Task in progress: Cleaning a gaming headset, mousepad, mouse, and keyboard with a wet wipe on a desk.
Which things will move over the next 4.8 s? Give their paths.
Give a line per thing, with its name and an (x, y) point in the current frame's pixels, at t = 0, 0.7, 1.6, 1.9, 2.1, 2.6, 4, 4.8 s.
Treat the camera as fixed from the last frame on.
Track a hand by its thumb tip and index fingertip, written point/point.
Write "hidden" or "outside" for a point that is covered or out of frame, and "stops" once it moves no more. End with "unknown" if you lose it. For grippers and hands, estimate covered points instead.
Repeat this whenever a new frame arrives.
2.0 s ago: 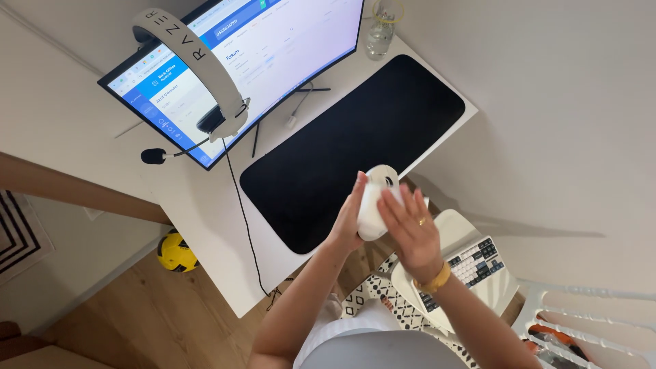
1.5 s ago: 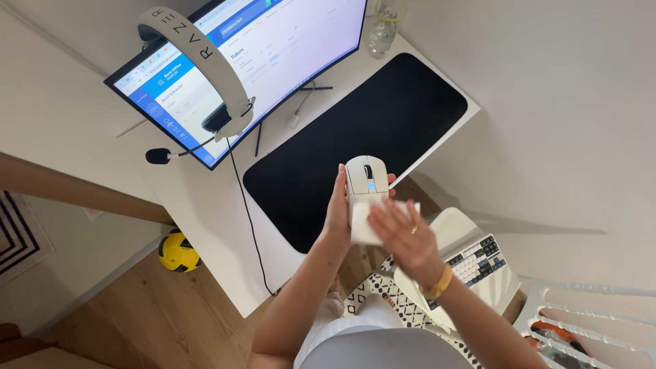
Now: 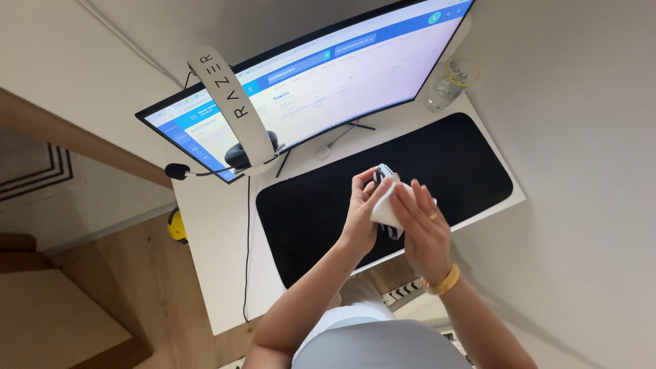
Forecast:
white computer mouse: (386, 195) (370, 185) (364, 217) (362, 223) (365, 242) (372, 237) (450, 162) (458, 152)
white wet wipe: (391, 209) (391, 200) (360, 224) (354, 262) (368, 243) (362, 259) (513, 214) (516, 229)
left hand: (381, 179)/(375, 170) (358, 171)/(352, 169) (342, 197)/(378, 197) (344, 203)/(373, 211) (350, 214)/(375, 223) (358, 218)/(378, 223) (472, 154)/(445, 138) (459, 146)/(447, 140)
right hand: (412, 212)/(395, 192) (391, 217)/(381, 198) (377, 238)/(368, 209) (369, 275)/(357, 250) (373, 258)/(360, 237) (374, 274)/(355, 263) (525, 232)/(512, 214) (525, 240)/(522, 225)

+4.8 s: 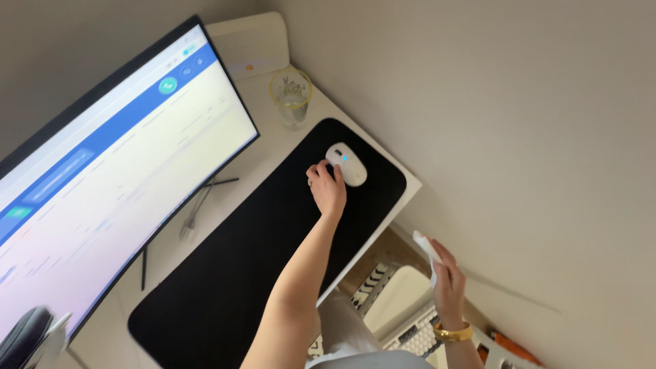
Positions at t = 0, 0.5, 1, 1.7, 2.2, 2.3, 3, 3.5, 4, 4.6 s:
white computer mouse: (347, 165) (341, 140) stops
white wet wipe: (426, 252) (429, 335) outside (439, 330) (441, 331) (449, 330) (462, 303) (311, 219) (306, 199) (163, 285)
white mechanical keyboard: (420, 338) (420, 338) (420, 338) (393, 350) (400, 347) (403, 342) (359, 306) (221, 287) (218, 280) (202, 290)
left hand: (338, 167)/(324, 164) (328, 247)/(331, 248) (362, 334)/(361, 334) outside outside/(352, 362) outside/(351, 355) (276, 333)/(270, 306) outside/(143, 341) (110, 354)/(154, 330) outside/(149, 335)
right hand: (439, 263)/(431, 246) (436, 342)/(436, 331) outside (448, 327)/(449, 326) (446, 325)/(447, 326) (456, 327)/(454, 325) (478, 295)/(462, 279) (316, 205)/(303, 203) (312, 190)/(298, 186) (157, 298)/(154, 299)

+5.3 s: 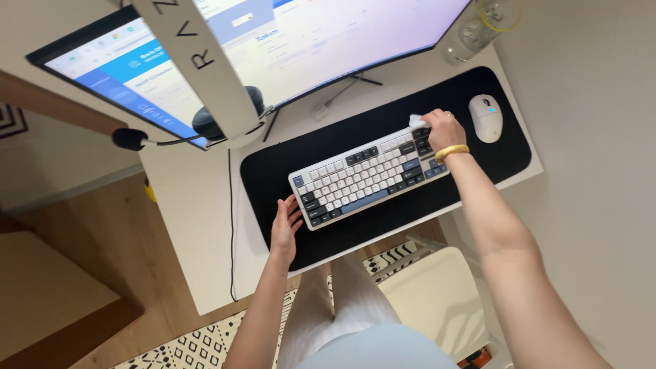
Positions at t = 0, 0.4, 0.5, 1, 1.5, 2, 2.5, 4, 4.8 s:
white wet wipe: (420, 122) (445, 145) (441, 150) (442, 151) (446, 155) (424, 192) (336, 234) (321, 171) (384, 170)
left hand: (279, 202)/(295, 195) (279, 201)/(296, 195) (279, 201)/(295, 196) (281, 202)/(298, 197) (283, 205)/(300, 201) (293, 209)/(302, 199) (299, 217)/(304, 201) (282, 182)/(296, 179) (276, 184)/(294, 180)
right hand: (432, 123)/(420, 121) (451, 137)/(444, 128) (449, 145)/(443, 136) (434, 161)/(427, 161) (453, 160)/(447, 151) (429, 187)/(431, 181) (342, 228)/(343, 219) (314, 190)/(305, 179) (383, 183)/(376, 164)

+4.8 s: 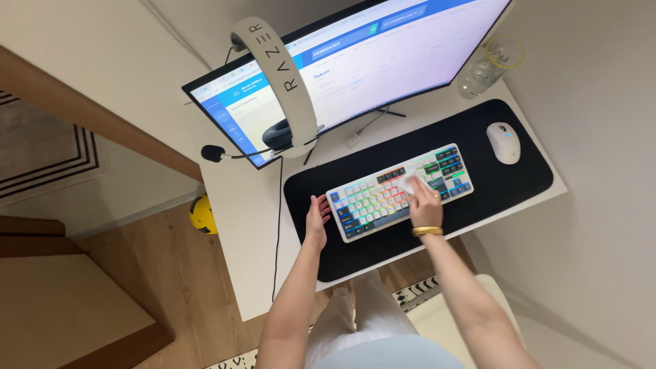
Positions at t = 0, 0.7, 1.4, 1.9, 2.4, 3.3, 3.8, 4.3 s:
white wet wipe: (413, 184) (439, 170) (410, 202) (422, 191) (413, 196) (460, 151) (454, 193) (369, 247)
left hand: (312, 196)/(327, 194) (321, 189)/(326, 189) (333, 181)/(340, 188) (327, 178)/(337, 182) (323, 178)/(332, 179) (323, 179)/(332, 180) (324, 180)/(330, 179) (371, 219)/(351, 200)
right hand: (411, 196)/(406, 179) (436, 179)/(422, 166) (411, 210)/(401, 204) (420, 201)/(411, 187) (420, 201)/(406, 195) (466, 157)/(460, 147) (455, 195)/(455, 183) (378, 237)/(372, 228)

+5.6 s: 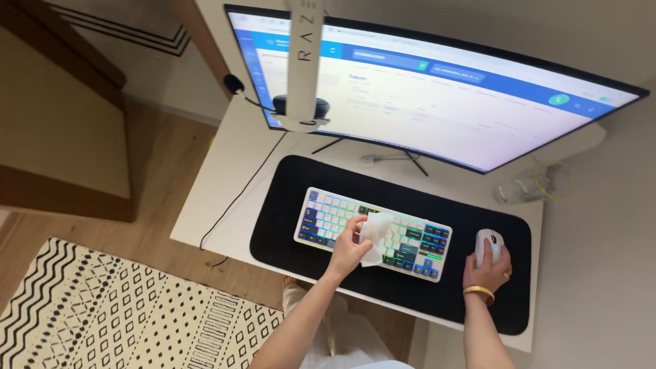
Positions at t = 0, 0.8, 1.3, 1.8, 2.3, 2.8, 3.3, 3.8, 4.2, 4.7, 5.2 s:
white computer mouse: (489, 249) (494, 241) (498, 242) (488, 246) (479, 248) (482, 251) (484, 251) (484, 249) (485, 250) (450, 217) (450, 217)
white wet wipe: (375, 236) (366, 229) (307, 128) (431, 103) (389, 187) (334, 217) (334, 220) (334, 222) (333, 221) (371, 226) (552, 111)
white Razer headset: (302, 64) (302, 64) (302, 64) (399, 61) (397, 84) stops
left hand: (370, 242)/(367, 218) (359, 232)/(355, 207) (299, 132)/(292, 113) (414, 101)/(415, 94) (376, 185)/(371, 182) (327, 215)/(326, 215) (327, 217)/(325, 218) (325, 220)/(324, 220) (325, 218)/(323, 218) (364, 227)/(363, 209) (298, 175)/(293, 166)
right hand: (475, 253)/(487, 237) (480, 246)/(495, 232) (483, 247)/(506, 231) (476, 253)/(495, 240) (470, 257)/(491, 248) (473, 261)/(496, 253) (474, 261)/(498, 252) (477, 262)/(502, 251) (478, 262)/(497, 252) (385, 242)/(407, 213) (534, 127)/(542, 106)

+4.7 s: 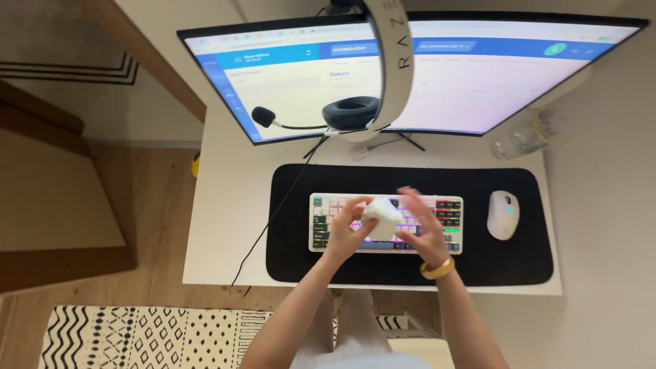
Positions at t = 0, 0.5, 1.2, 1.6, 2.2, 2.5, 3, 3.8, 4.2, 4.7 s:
white wet wipe: (382, 217) (575, 49) (575, 45) (621, 55) (463, 144) (454, 156) (406, 180) (371, 170) (308, 157) (274, 190)
left hand: (375, 220)/(370, 200) (291, 184)/(283, 176) (241, 174)/(235, 168) (269, 188)/(265, 183) (297, 201)/(296, 199) (294, 205)/(294, 203) (295, 211)/(298, 210) (249, 217)/(246, 205) (230, 239)/(235, 221) (224, 218)/(219, 196)
right hand: (401, 231)/(417, 194) (554, 72)/(562, 44) (572, 72)/(552, 45) (620, 92)/(616, 59) (472, 134)/(474, 120) (453, 154)/(453, 148) (412, 176)/(410, 167) (377, 171)/(372, 171) (321, 162)/(312, 156) (270, 190)/(278, 195)

